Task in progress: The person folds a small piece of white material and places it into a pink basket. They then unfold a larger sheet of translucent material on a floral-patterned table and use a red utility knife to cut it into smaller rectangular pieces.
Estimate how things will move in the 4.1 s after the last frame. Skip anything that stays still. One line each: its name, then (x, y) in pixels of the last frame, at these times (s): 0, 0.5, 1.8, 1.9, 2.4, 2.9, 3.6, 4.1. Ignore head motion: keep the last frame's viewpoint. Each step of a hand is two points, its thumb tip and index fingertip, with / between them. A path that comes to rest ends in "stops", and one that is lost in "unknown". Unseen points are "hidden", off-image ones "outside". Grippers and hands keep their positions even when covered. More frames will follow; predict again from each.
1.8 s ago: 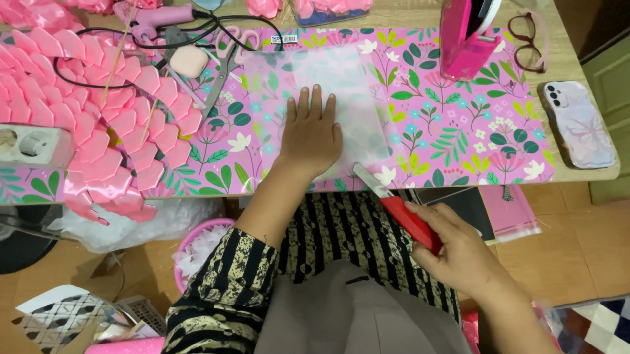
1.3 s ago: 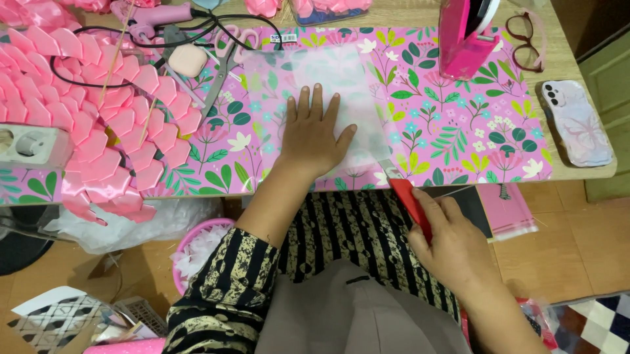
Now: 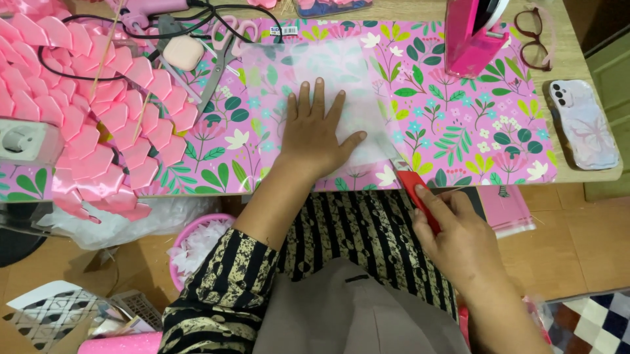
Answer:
red utility knife: (409, 182) (408, 173) (402, 162) (401, 160) (399, 139) (389, 102) (404, 62) (413, 70)
translucent white sheet: (346, 104) (344, 105) (343, 104) (344, 104) (343, 105) (340, 104) (340, 106) (347, 119)
left hand: (364, 131)/(339, 95) (369, 137)/(341, 95) (373, 138)/(341, 94) (372, 139)/(341, 93) (371, 140)/(340, 93) (369, 140)/(340, 94) (366, 134)/(338, 91) (366, 143)/(360, 116)
right hand: (419, 212)/(417, 191) (420, 203)/(420, 180) (411, 191)/(411, 170) (408, 190)/(409, 169) (404, 169)/(405, 147) (399, 130)/(398, 109) (411, 88)/(414, 65) (373, 188)/(373, 160)

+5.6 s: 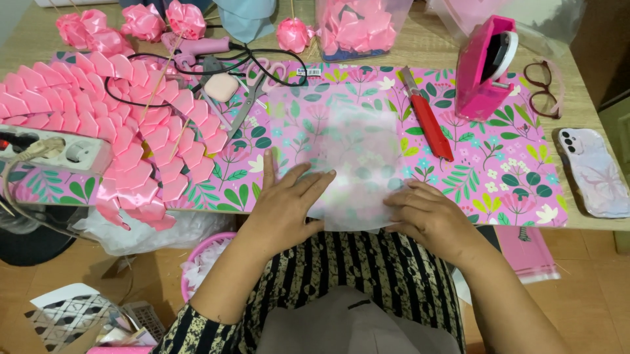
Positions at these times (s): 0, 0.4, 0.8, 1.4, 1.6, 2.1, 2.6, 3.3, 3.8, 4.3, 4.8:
translucent white sheet: (360, 172) (364, 189) (366, 180) (367, 175) (368, 175) (363, 170) (351, 162) (356, 165) (359, 163) stops
left hand: (322, 222)/(332, 172) (349, 235)/(344, 207) (341, 213)/(327, 206) (336, 204)/(332, 180) (333, 201)/(332, 190) (339, 188)/(337, 184) (333, 197)/(317, 170) (347, 217)/(340, 192) (359, 169)/(348, 144) stops
right hand: (385, 224)/(390, 215) (405, 238)/(405, 229) (390, 170)/(390, 141) (388, 164)/(387, 136) (387, 163)/(385, 137) (365, 187)/(357, 173) (373, 156)/(386, 120) (375, 173)/(372, 162) (375, 173)/(373, 161) (340, 212)/(359, 159) (357, 176)/(375, 138)

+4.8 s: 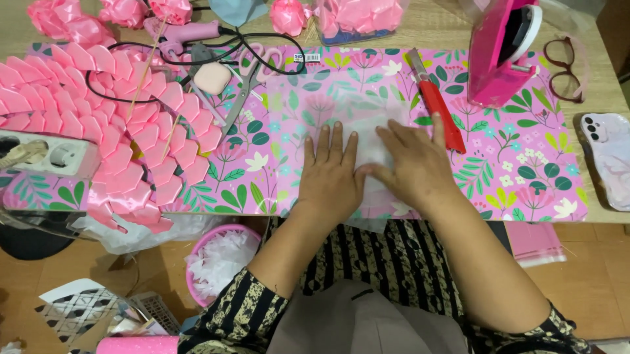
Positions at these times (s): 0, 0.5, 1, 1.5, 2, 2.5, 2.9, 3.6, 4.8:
red utility knife: (435, 101) (442, 130) (446, 250) (425, 225) (430, 237) (420, 217) (428, 211) (423, 198) (416, 175)
left hand: (366, 167)/(353, 135) (363, 166)/(352, 135) (363, 167)/(352, 133) (367, 166)/(354, 132) (366, 166)/(354, 133) (367, 164)/(354, 135) (367, 164)/(354, 136) (368, 166)/(370, 140) (367, 167)/(370, 139)
right hand: (362, 170)/(380, 127) (449, 161)/(458, 128) (451, 279)/(460, 251) (427, 248)/(434, 218) (439, 264)/(445, 232) (425, 241)/(429, 216) (435, 237)/(439, 213) (429, 222)/(434, 199) (423, 200)/(426, 175)

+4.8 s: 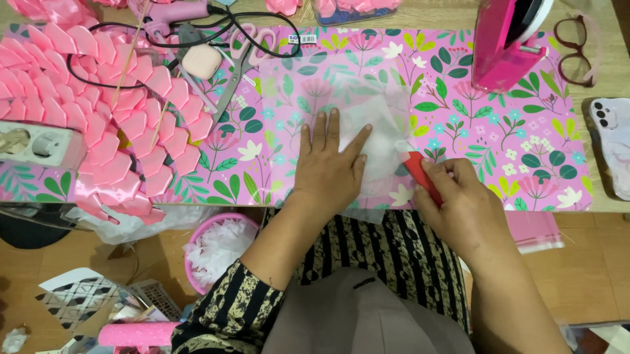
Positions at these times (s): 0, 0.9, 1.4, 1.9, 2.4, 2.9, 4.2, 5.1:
red utility knife: (414, 163) (415, 151) (410, 138) (408, 130) (428, 109) (443, 122) stops
translucent white sheet: (369, 140) (371, 138) (370, 140) (369, 141) (368, 143) (362, 151) (364, 136) (380, 122)
left hand: (364, 155)/(367, 125) (364, 154)/(366, 125) (364, 155)/(367, 126) (365, 156)/(366, 125) (364, 156)/(367, 128) (332, 153)/(327, 118) (338, 188)/(334, 185) (310, 203)/(307, 203)
right hand: (421, 189)/(425, 163) (424, 178)/(425, 150) (415, 164)/(418, 139) (414, 155)/(417, 129) (427, 131)/(437, 105) (396, 158)/(408, 127) (334, 171)/(339, 147) (356, 137)/(353, 130)

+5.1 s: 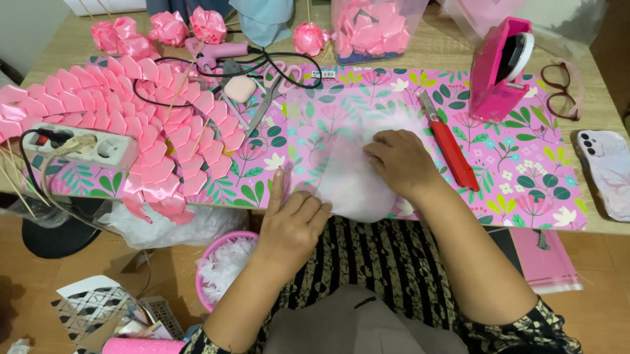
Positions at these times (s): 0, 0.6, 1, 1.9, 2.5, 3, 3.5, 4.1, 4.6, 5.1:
translucent white sheet: (352, 179) (343, 215) (355, 220) (361, 207) (356, 210) (359, 214) (364, 201) (365, 166) stops
left hand: (329, 205)/(327, 205) (308, 246)/(305, 242) (336, 225)/(327, 196) (317, 229)/(302, 204) (332, 231)/(336, 230) (334, 229)/(337, 235) (325, 243)/(340, 230) (356, 228)/(354, 212) (352, 223)/(350, 205) (347, 220)/(347, 201)
right hand: (370, 157)/(367, 151) (395, 220)/(367, 194) (379, 232)/(376, 224) (393, 221)/(409, 188) (386, 223)/(406, 181) (355, 249)/(351, 243) (392, 195)/(407, 162) (381, 171)/(389, 145) (376, 176)/(382, 164) (376, 175)/(381, 162)

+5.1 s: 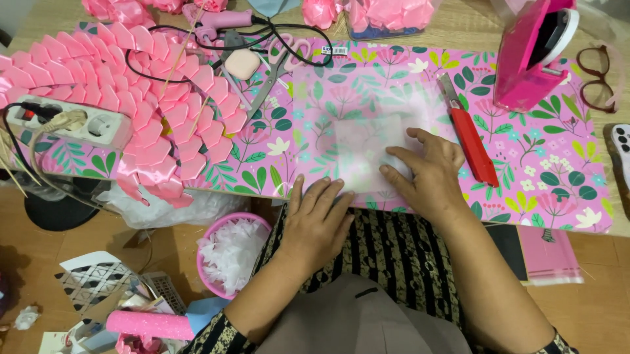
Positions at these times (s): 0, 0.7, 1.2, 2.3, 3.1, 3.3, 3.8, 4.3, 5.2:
red utility knife: (467, 131) (467, 131) (467, 131) (440, 249) (414, 207) (420, 210) (415, 209) (424, 205) (422, 187)
left hand: (352, 214)/(352, 194) (364, 180)/(356, 156) (379, 156)/(363, 127) (377, 157)/(362, 125) (378, 158)/(362, 128) (379, 159)/(363, 130) (379, 158)/(363, 129) (378, 158)/(363, 129) (379, 157)/(378, 132)
right hand: (384, 167)/(391, 152) (384, 169)/(391, 150) (396, 164)/(408, 134) (448, 281)/(454, 249) (420, 236)/(424, 208) (425, 239)/(428, 214) (421, 236)/(425, 211) (432, 233)/(434, 207) (428, 213)/(428, 187)

